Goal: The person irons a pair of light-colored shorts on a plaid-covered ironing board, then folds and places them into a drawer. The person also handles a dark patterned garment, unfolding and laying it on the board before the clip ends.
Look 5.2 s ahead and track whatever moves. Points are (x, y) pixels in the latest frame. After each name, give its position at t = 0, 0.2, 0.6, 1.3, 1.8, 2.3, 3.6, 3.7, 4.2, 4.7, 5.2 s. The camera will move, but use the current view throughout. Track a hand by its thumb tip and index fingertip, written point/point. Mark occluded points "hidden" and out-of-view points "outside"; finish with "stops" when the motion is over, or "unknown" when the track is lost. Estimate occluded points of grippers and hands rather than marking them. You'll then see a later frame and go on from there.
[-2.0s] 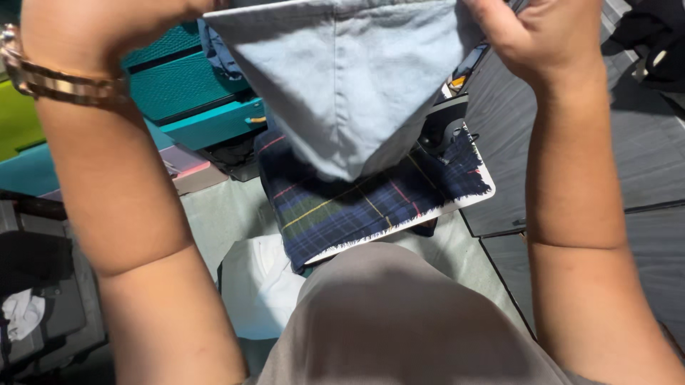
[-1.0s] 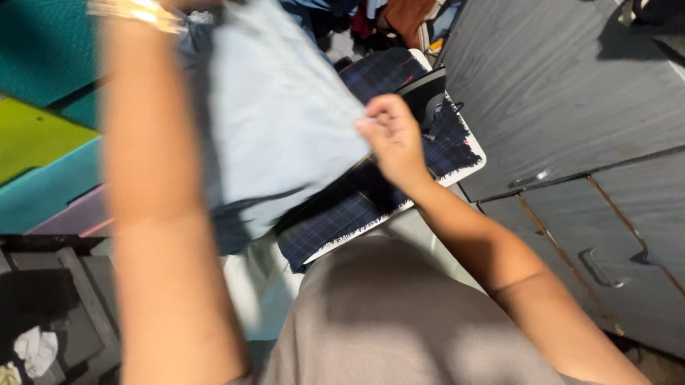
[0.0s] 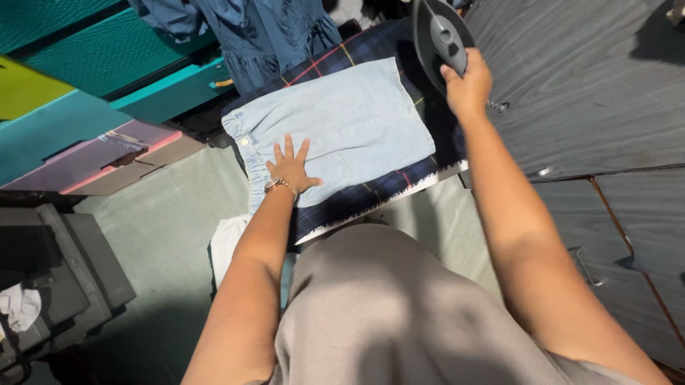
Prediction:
gray and black clothes iron: (442, 45) (402, 64) (385, 132) (355, 130) (323, 95) (348, 89) (371, 78) (380, 80) (386, 116) (372, 132) (360, 129)
left hand: (321, 185)/(306, 140) (324, 188)/(304, 138) (321, 190)/(300, 135) (302, 147)/(291, 123) (304, 152)/(297, 117) (302, 161)/(296, 116) (303, 159)/(293, 111) (303, 160)/(293, 111) (339, 177)/(340, 163) (343, 185)/(341, 183) (278, 166)/(260, 155)
right hand: (442, 69)/(459, 58) (413, 85)/(427, 66) (390, 134)/(398, 120) (364, 128)/(372, 111) (340, 97)/(348, 83) (360, 94)/(372, 88) (383, 79)/(397, 75) (391, 84)/(404, 79) (396, 112)/(398, 94) (386, 123)/(380, 102) (381, 121)/(374, 101)

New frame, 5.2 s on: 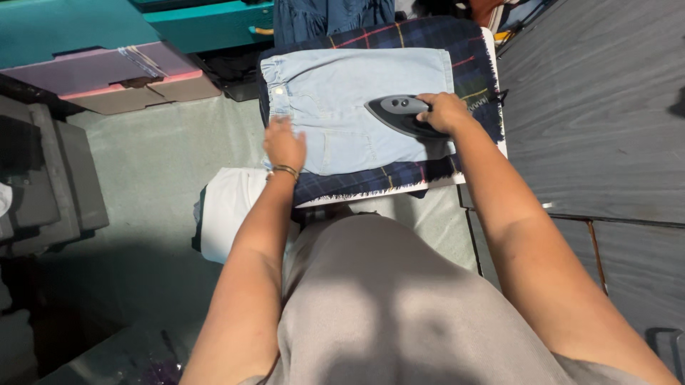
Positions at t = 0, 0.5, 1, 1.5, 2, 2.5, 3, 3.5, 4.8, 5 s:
gray and black clothes iron: (409, 114) (404, 116) (352, 103) (365, 101) (346, 97) (360, 88) (316, 84) (380, 75) (418, 102) (421, 112)
left hand: (305, 133)/(290, 118) (288, 116)/(266, 107) (288, 115)/(275, 113) (276, 106)/(269, 108) (279, 115)/(270, 109) (274, 110)/(265, 103) (279, 116)/(270, 111) (278, 116)/(270, 112) (288, 136)/(269, 129) (290, 152)/(271, 139)
right hand: (418, 119)/(417, 98) (409, 119)/(421, 104) (356, 107)/(369, 92) (363, 105)/(373, 89) (345, 103)/(357, 87) (360, 90)/(375, 79) (317, 88)/(330, 74) (379, 76)/(396, 67) (425, 100)/(438, 94) (431, 115)/(444, 106)

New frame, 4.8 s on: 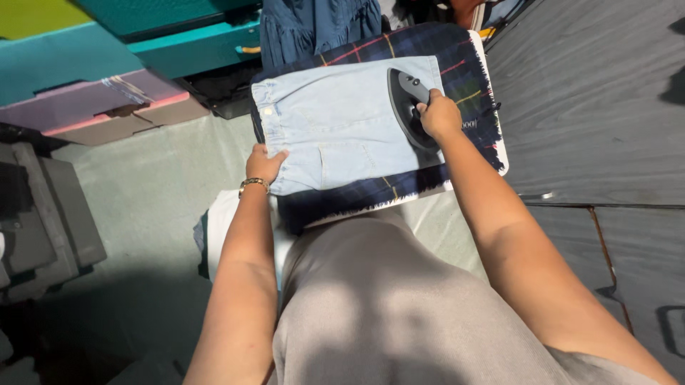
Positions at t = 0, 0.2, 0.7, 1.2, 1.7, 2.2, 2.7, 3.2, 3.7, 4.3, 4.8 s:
gray and black clothes iron: (413, 107) (418, 117) (385, 145) (327, 146) (324, 156) (345, 168) (412, 147) (415, 132) (403, 103) (441, 92) (450, 101)
left hand: (286, 153)/(266, 148) (290, 169)/(269, 158) (284, 168)/(265, 161) (270, 168)/(258, 158) (268, 168)/(260, 159) (272, 168)/(260, 158) (284, 167)/(266, 158) (303, 156)/(291, 119) (342, 175)/(344, 121) (345, 177)/(342, 121) (370, 143)/(353, 110)
right hand: (420, 104)/(433, 98) (428, 119)/(439, 109) (397, 144)/(395, 125) (334, 147)/(332, 131) (331, 158)/(326, 139) (358, 173)/(350, 152) (419, 151)/(420, 130) (419, 130)/(428, 113) (410, 103)/(422, 89) (448, 90)/(460, 84) (459, 101)/(475, 87)

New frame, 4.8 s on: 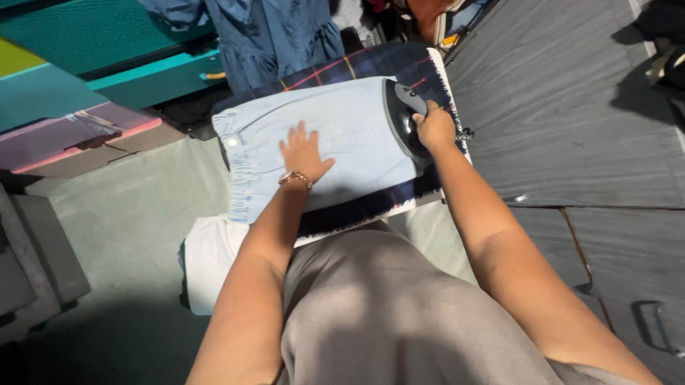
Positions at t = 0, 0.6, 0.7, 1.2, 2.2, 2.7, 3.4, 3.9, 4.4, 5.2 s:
light blue denim shorts: (330, 143) (304, 139) (300, 140) (305, 144) (306, 138) stops
gray and black clothes iron: (408, 118) (436, 103) (440, 98) (387, 101) (294, 100) (338, 100) (319, 100) (319, 99) (372, 92) (372, 100)
left hand: (334, 165)/(314, 135) (347, 100)/(343, 78) (344, 95)/(346, 84) (342, 187)/(340, 186) (299, 157)/(289, 143) (303, 156)/(285, 140) (308, 158)/(288, 141) (308, 157)/(288, 140) stops
right hand: (416, 117)/(430, 102) (447, 114)/(458, 108) (449, 111)/(459, 106) (399, 106)/(408, 93) (304, 100)/(301, 81) (347, 98)/(344, 79) (325, 93)/(328, 77) (326, 91)/(328, 75) (377, 86)/(383, 72) (380, 95)/(386, 80)

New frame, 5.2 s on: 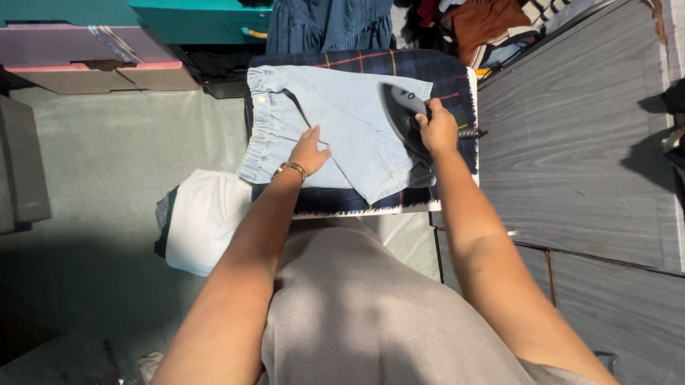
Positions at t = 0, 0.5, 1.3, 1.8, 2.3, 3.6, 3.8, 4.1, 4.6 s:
light blue denim shorts: (340, 130) (340, 130) (344, 128) (336, 117) (346, 124) (342, 124) (346, 122) (341, 125) (341, 125)
gray and black clothes iron: (408, 118) (404, 126) (428, 153) (434, 166) (412, 160) (413, 155) (392, 158) (345, 167) (406, 157)
left hand: (329, 151)/(315, 126) (331, 152)/(317, 127) (366, 173)/(374, 173) (391, 121)/(395, 90) (333, 123)/(332, 96) (336, 96)/(337, 94) (351, 93)/(353, 88) (351, 111)/(337, 76) (265, 168)/(273, 159)
right hand: (417, 116)/(427, 104) (415, 126)/(423, 112) (439, 156)/(452, 143) (444, 168)/(455, 156) (427, 167)/(430, 148) (423, 155)/(426, 137) (399, 162)/(398, 144) (359, 174)/(354, 155) (420, 160)/(418, 143)

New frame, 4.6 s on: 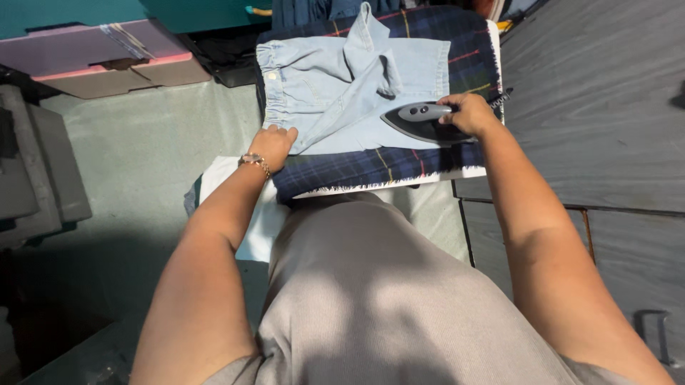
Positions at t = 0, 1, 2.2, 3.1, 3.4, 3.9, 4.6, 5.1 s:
light blue denim shorts: (351, 94) (351, 94) (363, 80) (366, 88) (365, 92) (367, 92) outside (388, 94)
gray and black clothes iron: (427, 121) (435, 127) (428, 84) (498, 84) (505, 45) (515, 107) (513, 92) (519, 103)
left hand: (283, 145)/(290, 135) (279, 147)/(288, 132) (334, 34)/(343, 38) (324, 74)/(308, 62) (294, 102)/(272, 101) (304, 95)/(309, 95) outside (444, 55)/(438, 36)
right hand: (442, 122)/(439, 104) (441, 132)/(446, 111) (435, 83)/(450, 77) (509, 85)/(525, 84) (508, 65)/(523, 58) (499, 126)/(512, 123) (506, 113)/(531, 101) (501, 119)/(517, 119)

